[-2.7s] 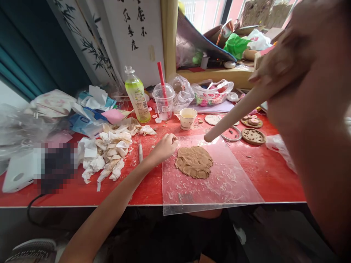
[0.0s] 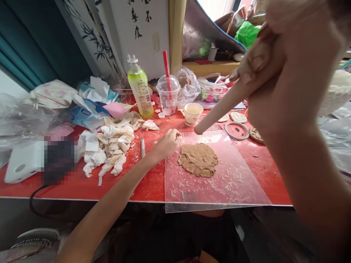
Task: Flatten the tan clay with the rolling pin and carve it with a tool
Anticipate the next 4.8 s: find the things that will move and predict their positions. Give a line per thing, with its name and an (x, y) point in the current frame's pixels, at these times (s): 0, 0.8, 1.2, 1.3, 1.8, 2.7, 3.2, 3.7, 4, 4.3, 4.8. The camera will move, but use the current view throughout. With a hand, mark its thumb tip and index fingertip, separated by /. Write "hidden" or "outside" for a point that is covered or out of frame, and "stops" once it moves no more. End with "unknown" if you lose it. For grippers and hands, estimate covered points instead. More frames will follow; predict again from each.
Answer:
wooden rolling pin: (252, 77) (217, 77) (219, 84) (234, 76) (219, 81) (228, 82) (250, 82) (257, 81) (285, 91) (285, 84) (270, 90)
right hand: (241, 43)/(260, 67) (187, 101)/(200, 116) (187, 103)/(199, 117) (198, 89)/(209, 108) (179, 101)/(193, 119) (196, 107)/(209, 123) (204, 104)/(215, 122) (208, 110)/(220, 125) (227, 107)/(238, 124) (225, 113)/(238, 128) (230, 116)/(241, 130)

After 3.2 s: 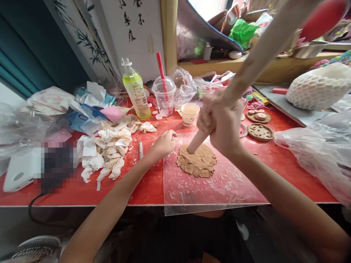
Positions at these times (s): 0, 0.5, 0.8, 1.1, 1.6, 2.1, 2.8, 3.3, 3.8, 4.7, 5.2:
wooden rolling pin: (241, 82) (249, 80) (277, 89) (276, 82) (262, 89) (287, 103) (291, 102) (237, 94) (273, 110) (255, 96) (262, 92)
right hand: (197, 105)/(209, 123) (202, 112)/(215, 126) (220, 107)/(232, 124) (219, 114)/(233, 128) (225, 116)/(236, 130) (232, 118)/(242, 132) (220, 125)/(233, 138) (203, 137)/(215, 146) (211, 144)/(226, 151) (200, 151)/(213, 154) (200, 145)/(212, 148)

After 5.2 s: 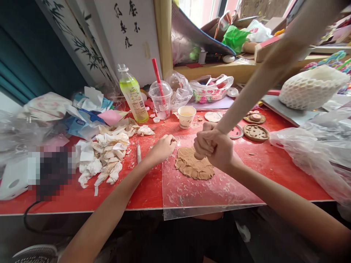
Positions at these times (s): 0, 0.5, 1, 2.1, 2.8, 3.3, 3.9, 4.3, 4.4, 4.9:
wooden rolling pin: (251, 95) (205, 92) (215, 94) (202, 86) (205, 85) (197, 89) (221, 91) (248, 85) (246, 85) (219, 88)
right hand: (195, 146)/(207, 150) (181, 153)/(192, 154) (172, 155)/(182, 155) (183, 149)/(190, 149) (178, 148)/(184, 147) (173, 145)/(180, 145) (182, 147)/(189, 150) (196, 129)/(206, 133) (194, 134)/(204, 137) (187, 143)/(194, 144)

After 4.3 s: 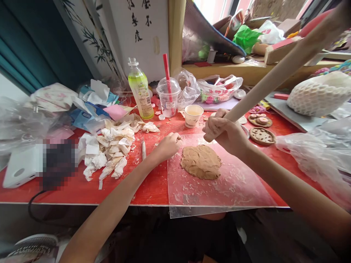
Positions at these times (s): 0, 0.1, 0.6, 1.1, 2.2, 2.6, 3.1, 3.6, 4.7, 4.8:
wooden rolling pin: (266, 86) (263, 86) (232, 89) (257, 92) (267, 89) (269, 82) (194, 145) (205, 166) (204, 156) (201, 151)
left hand: (178, 141)/(180, 144) (178, 141)/(180, 145) (178, 141)/(180, 144) (179, 141)/(181, 144) (179, 141)/(180, 145) (179, 141)/(180, 145) (159, 113)/(162, 107) (189, 158)/(185, 147) (184, 179)/(186, 156) (185, 161)/(181, 141)
right hand: (206, 129)/(215, 133) (204, 133)/(213, 137) (195, 142)/(202, 144) (201, 141)/(208, 144) (207, 132)/(215, 136) (208, 132)/(217, 135) (220, 155)/(224, 150) (224, 162)/(215, 149) (230, 179)/(225, 151) (220, 159)/(219, 136)

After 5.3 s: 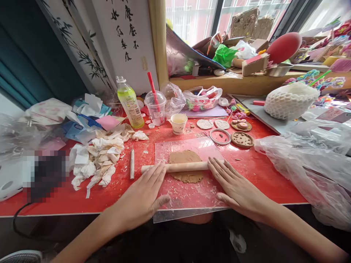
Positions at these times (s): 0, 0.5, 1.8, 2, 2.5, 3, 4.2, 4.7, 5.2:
wooden rolling pin: (185, 167) (186, 160) (186, 166) (186, 173) (189, 174) (183, 153) (177, 150) (185, 168) (180, 152)
left hand: (169, 196)/(169, 168) (171, 184)/(167, 157) (189, 156)/(185, 141) (192, 172)/(191, 152) (193, 177)/(191, 156) (181, 137)/(183, 123) (171, 128)/(170, 112) (173, 167)/(168, 151) (168, 136)/(163, 122)
right hand: (211, 193)/(209, 162) (204, 177)/(204, 150) (190, 161)/(193, 140) (193, 175)/(194, 152) (197, 175)/(198, 151) (189, 134)/(194, 119) (189, 125)/(200, 108) (198, 167)/(201, 145) (187, 133)/(197, 118)

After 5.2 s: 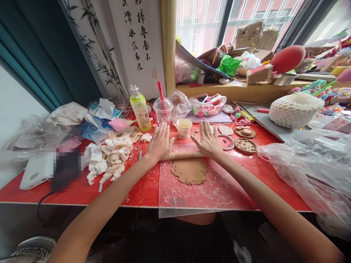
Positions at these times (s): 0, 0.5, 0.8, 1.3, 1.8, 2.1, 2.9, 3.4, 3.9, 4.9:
wooden rolling pin: (184, 155) (189, 170) (188, 169) (182, 155) (182, 154) (187, 167) (187, 173) (196, 119) (185, 105) (180, 127)
left hand: (173, 139)/(169, 126) (175, 175)/(171, 160) (174, 172)/(171, 157) (169, 142)/(167, 131) (168, 140)/(167, 129) (171, 168)/(170, 153) (174, 175)/(172, 167) (171, 132)/(169, 125) (153, 131)/(155, 118) (150, 131)/(155, 121)
right hand: (191, 137)/(201, 123) (202, 177)/(204, 153) (202, 172)/(203, 150) (192, 138)/(198, 125) (194, 137)/(201, 123) (203, 170)/(203, 149) (221, 185)/(217, 165) (227, 104)/(224, 96) (177, 127)/(185, 131) (164, 139)/(169, 143)

